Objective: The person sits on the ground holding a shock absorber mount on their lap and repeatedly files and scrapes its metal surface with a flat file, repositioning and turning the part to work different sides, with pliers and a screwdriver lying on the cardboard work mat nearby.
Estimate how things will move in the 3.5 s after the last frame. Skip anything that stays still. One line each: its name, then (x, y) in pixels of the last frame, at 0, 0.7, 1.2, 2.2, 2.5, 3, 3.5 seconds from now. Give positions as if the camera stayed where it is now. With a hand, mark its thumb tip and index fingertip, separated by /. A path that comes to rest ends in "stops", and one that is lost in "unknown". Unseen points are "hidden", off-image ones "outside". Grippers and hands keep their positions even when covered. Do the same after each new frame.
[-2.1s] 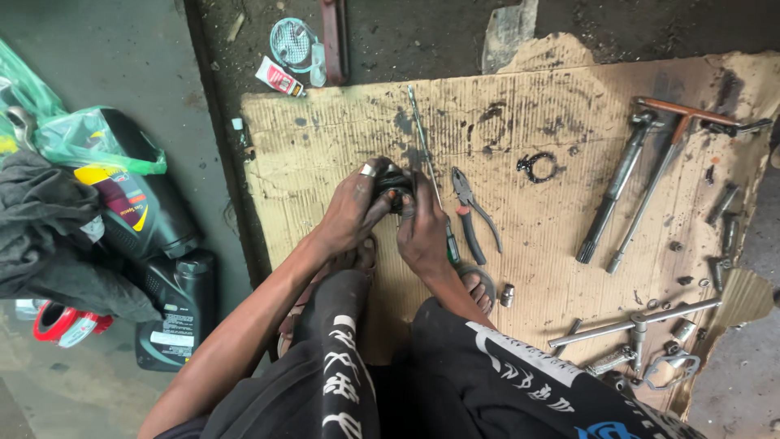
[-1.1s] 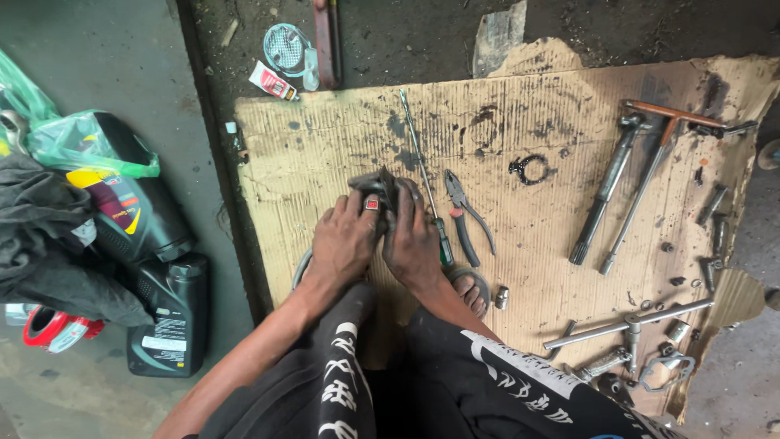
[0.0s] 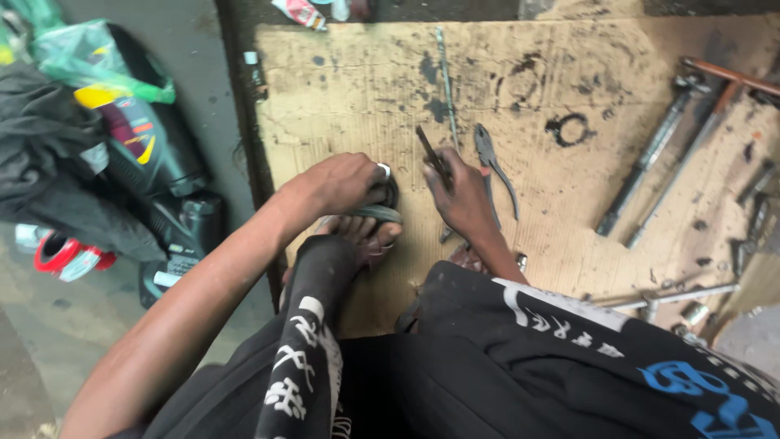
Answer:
dark metal shock absorber mount: (381, 188) (381, 205) (373, 202) (374, 205) (376, 201) stops
flat metal file: (433, 156) (396, 183) (380, 193) (383, 197) stops
left hand: (376, 192)/(368, 189) (370, 212)/(360, 210) (369, 208)/(359, 204) (375, 211)/(363, 205) (374, 204)/(364, 198) stops
right hand: (426, 170)/(431, 162) (410, 214)/(407, 180) (403, 216)/(393, 174) (407, 227)/(391, 180) (416, 233)/(395, 182) (414, 232)/(397, 184) (421, 236)/(397, 182)

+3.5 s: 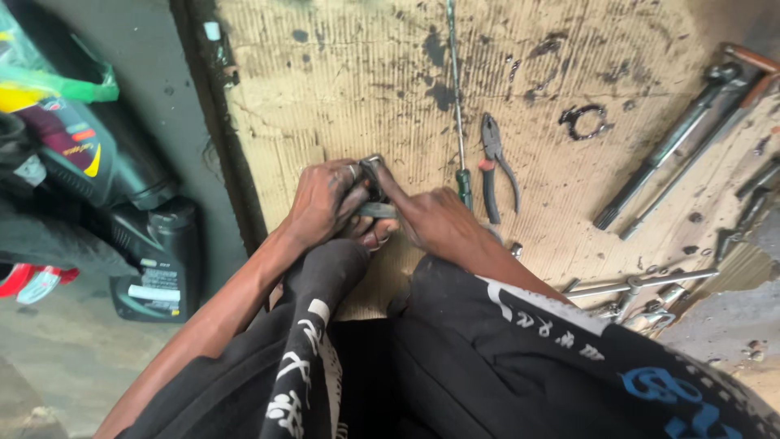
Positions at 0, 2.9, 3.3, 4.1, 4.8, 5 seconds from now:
flat metal file: (378, 180) hidden hidden (438, 202) (374, 195) (372, 198)
right hand: (414, 220)/(390, 165) (527, 318)/(535, 300) (491, 294)/(496, 279) (448, 229)/(447, 199) (376, 234)/(391, 180) (385, 244)/(388, 184)

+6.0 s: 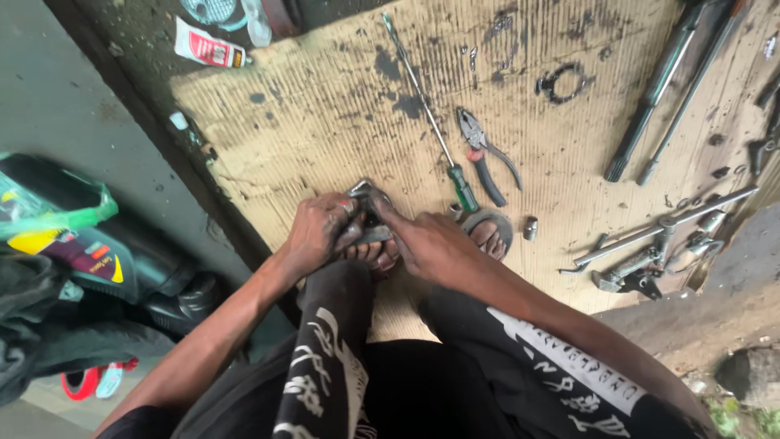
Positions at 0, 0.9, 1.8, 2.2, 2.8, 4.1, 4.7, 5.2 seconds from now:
flat metal file: (375, 209) (373, 211) (398, 163) (395, 176) (396, 215) (354, 204) (387, 222) (393, 200)
left hand: (358, 230)/(349, 219) (360, 232)/(354, 222) (361, 229)/(350, 210) (359, 224)/(351, 223) (354, 222)/(352, 224) (361, 233)/(347, 232) (352, 231)/(344, 235) (359, 208)/(350, 218)
right hand: (398, 242)/(377, 195) (405, 241)/(372, 195) (412, 184)/(420, 170) (413, 193)/(416, 172) (409, 226)/(408, 217) (396, 253)/(365, 193) (426, 270)/(379, 204) (419, 230)/(404, 181)

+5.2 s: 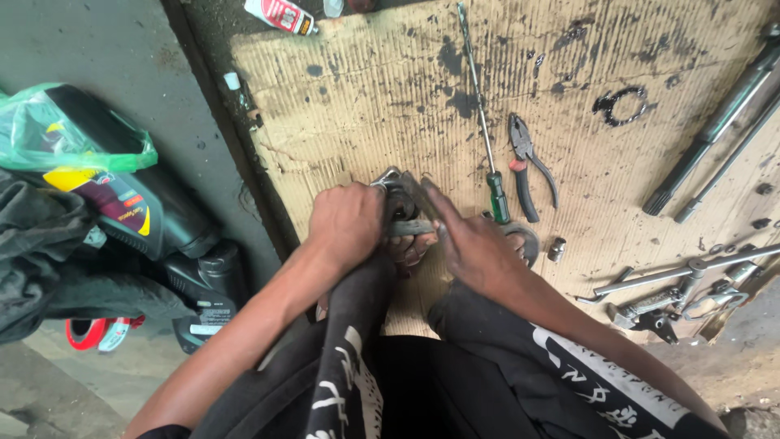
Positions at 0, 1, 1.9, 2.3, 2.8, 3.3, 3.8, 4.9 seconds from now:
flat metal file: (419, 199) (393, 198) (397, 206) (396, 210) (393, 208) (378, 206) (399, 186) (447, 135)
left hand: (384, 201)/(373, 210) (376, 214)/(368, 219) (378, 222)/(372, 221) (382, 230)/(371, 224) (375, 228)/(368, 229) (381, 233)/(370, 227) (373, 224)/(367, 223) (396, 178)/(388, 175)
right hand: (441, 233)/(434, 181) (421, 242)/(397, 185) (434, 253)/(399, 191) (432, 252)/(401, 198) (430, 246)/(388, 189) (405, 241)/(375, 188) (434, 221)/(399, 171) (463, 166)/(464, 125)

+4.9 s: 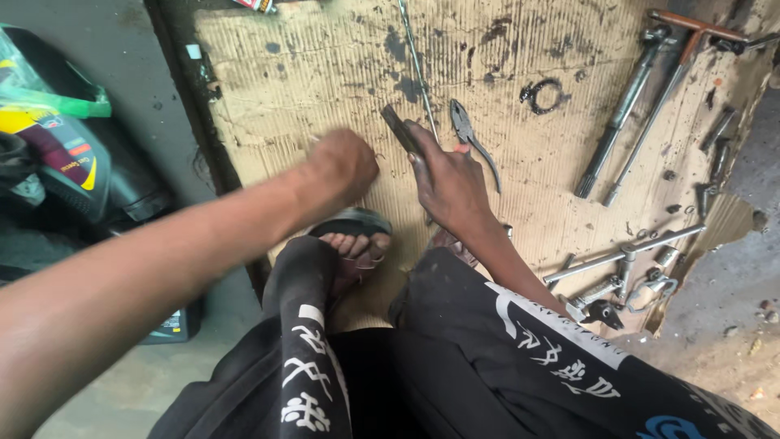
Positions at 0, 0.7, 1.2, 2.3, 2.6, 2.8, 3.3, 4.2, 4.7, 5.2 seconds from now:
dark metal shock absorber mount: hidden (339, 175) (336, 174) (341, 168) (342, 168) (344, 169) (346, 171) (350, 169) (344, 167) (373, 173)
flat metal file: (401, 132) (391, 184) (367, 175) (349, 159) (334, 149) (344, 159) (339, 158) (320, 149) (419, 95) (405, 94)
left hand: (356, 179)/(349, 178) (346, 192)/(331, 197) (338, 186)/(333, 191) (332, 183)/(330, 190) (333, 186)/(332, 194) (337, 186)/(333, 193) (341, 209)/(342, 190) (335, 202)/(332, 182) (360, 197)/(319, 193) (353, 172)/(350, 159)
right hand: (416, 160)/(416, 122) (395, 217)/(393, 182) (377, 228)/(368, 178) (370, 215)/(358, 165) (369, 213)/(352, 151) (378, 225)/(358, 166) (378, 213)/(358, 162) (363, 202)/(344, 148) (438, 144)/(435, 102) (357, 119)/(370, 153)

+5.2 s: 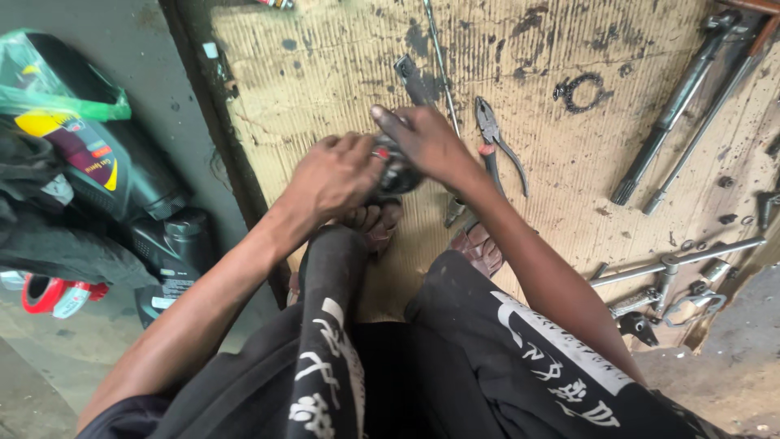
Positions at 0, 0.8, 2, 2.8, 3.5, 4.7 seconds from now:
dark metal shock absorber mount: (394, 169) (418, 165) (344, 92) (333, 78) (338, 71) (362, 109)
pliers with black and red handles: (495, 141) (495, 141) (485, 142) (426, 153) (411, 158) (415, 176)
left hand: (373, 169)/(370, 155) (412, 155)/(402, 170) (347, 88)/(304, 58) (364, 82)/(339, 50) (370, 95)/(351, 70) (383, 139)/(378, 109)
right hand: (378, 114)/(391, 149) (436, 120)/(435, 143) (467, 174)/(506, 150) (430, 205)/(413, 172) (428, 205)/(400, 189) (448, 184)/(412, 187)

